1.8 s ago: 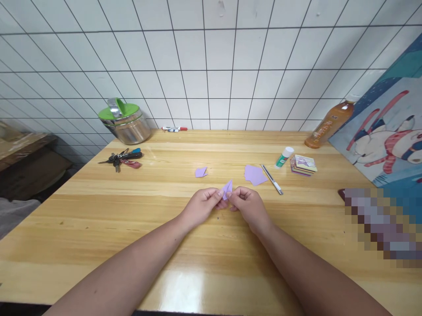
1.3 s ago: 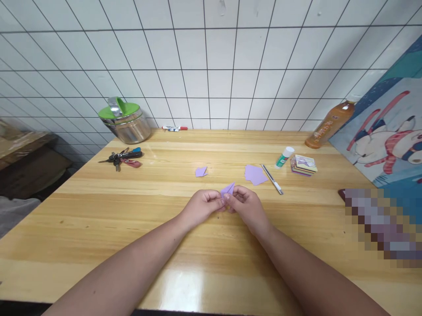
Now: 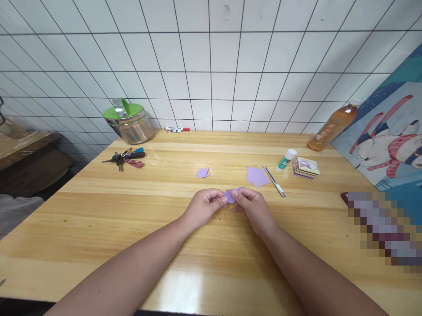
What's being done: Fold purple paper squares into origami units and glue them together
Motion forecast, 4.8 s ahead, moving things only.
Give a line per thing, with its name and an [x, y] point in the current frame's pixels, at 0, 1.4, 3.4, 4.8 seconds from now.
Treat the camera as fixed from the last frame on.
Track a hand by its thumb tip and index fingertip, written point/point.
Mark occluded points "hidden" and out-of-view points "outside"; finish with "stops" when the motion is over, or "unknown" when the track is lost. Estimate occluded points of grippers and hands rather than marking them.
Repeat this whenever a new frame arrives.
partly folded purple origami paper: [231, 196] [229, 193] [228, 189] [222, 192]
right hand: [233, 192]/[231, 196] [230, 194]/[232, 200] [315, 202]/[318, 192] [229, 200]/[225, 198]

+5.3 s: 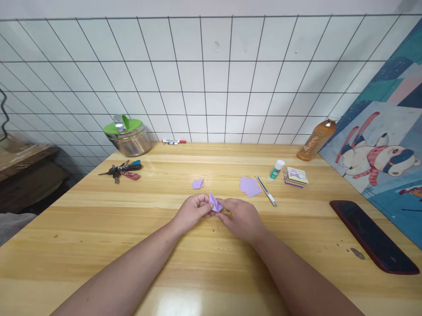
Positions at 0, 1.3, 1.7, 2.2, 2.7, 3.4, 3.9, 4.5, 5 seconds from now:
right hand: [220, 213]/[215, 200] [224, 209]/[217, 206] [225, 204]/[224, 205] [222, 208]/[221, 208] [228, 212]/[214, 206] [222, 210]/[218, 207] [221, 206]/[222, 198] [221, 203]/[222, 202] [222, 204]/[218, 199]

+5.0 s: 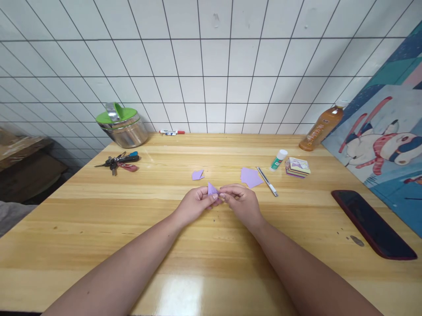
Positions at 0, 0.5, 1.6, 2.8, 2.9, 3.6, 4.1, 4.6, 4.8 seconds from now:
partly folded purple origami paper: [212, 190] [212, 192] [218, 189] [219, 190] [219, 190] [219, 198] [219, 202] stops

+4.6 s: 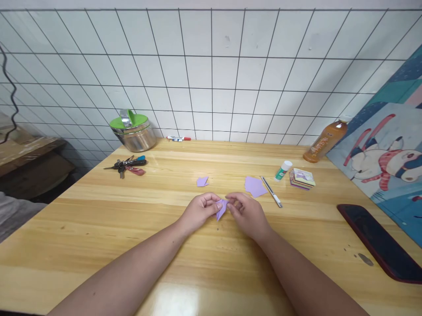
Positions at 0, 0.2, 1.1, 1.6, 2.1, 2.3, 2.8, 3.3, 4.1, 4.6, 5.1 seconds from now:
right hand: [230, 204]/[224, 199] [229, 206]/[220, 200] [228, 207]/[224, 206] [230, 208]/[224, 207] [229, 208]/[223, 208] [233, 208]/[225, 208] [230, 207]/[223, 208] [231, 207]/[227, 191] [228, 209]/[223, 204] [228, 207]/[227, 204] [229, 206]/[225, 196]

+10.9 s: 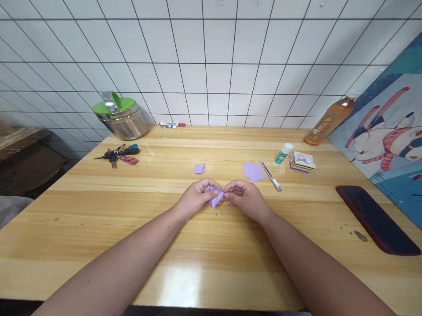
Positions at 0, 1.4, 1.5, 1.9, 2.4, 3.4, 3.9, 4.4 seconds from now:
partly folded purple origami paper: [216, 197] [216, 195] [216, 194] [221, 191] [218, 197] [220, 189] [221, 193] [223, 190]
left hand: [222, 191]/[220, 190] [219, 186]/[220, 189] [219, 187]/[221, 189] [217, 184]/[221, 185] [221, 190]/[220, 188] [226, 194]/[221, 195] [228, 198]/[224, 202] [227, 196]/[222, 201]
right hand: [224, 195]/[224, 192] [227, 193]/[223, 186] [228, 192]/[223, 183] [232, 189]/[223, 180] [224, 193]/[221, 189] [224, 190]/[225, 184] [222, 190]/[223, 191] [224, 188]/[225, 187]

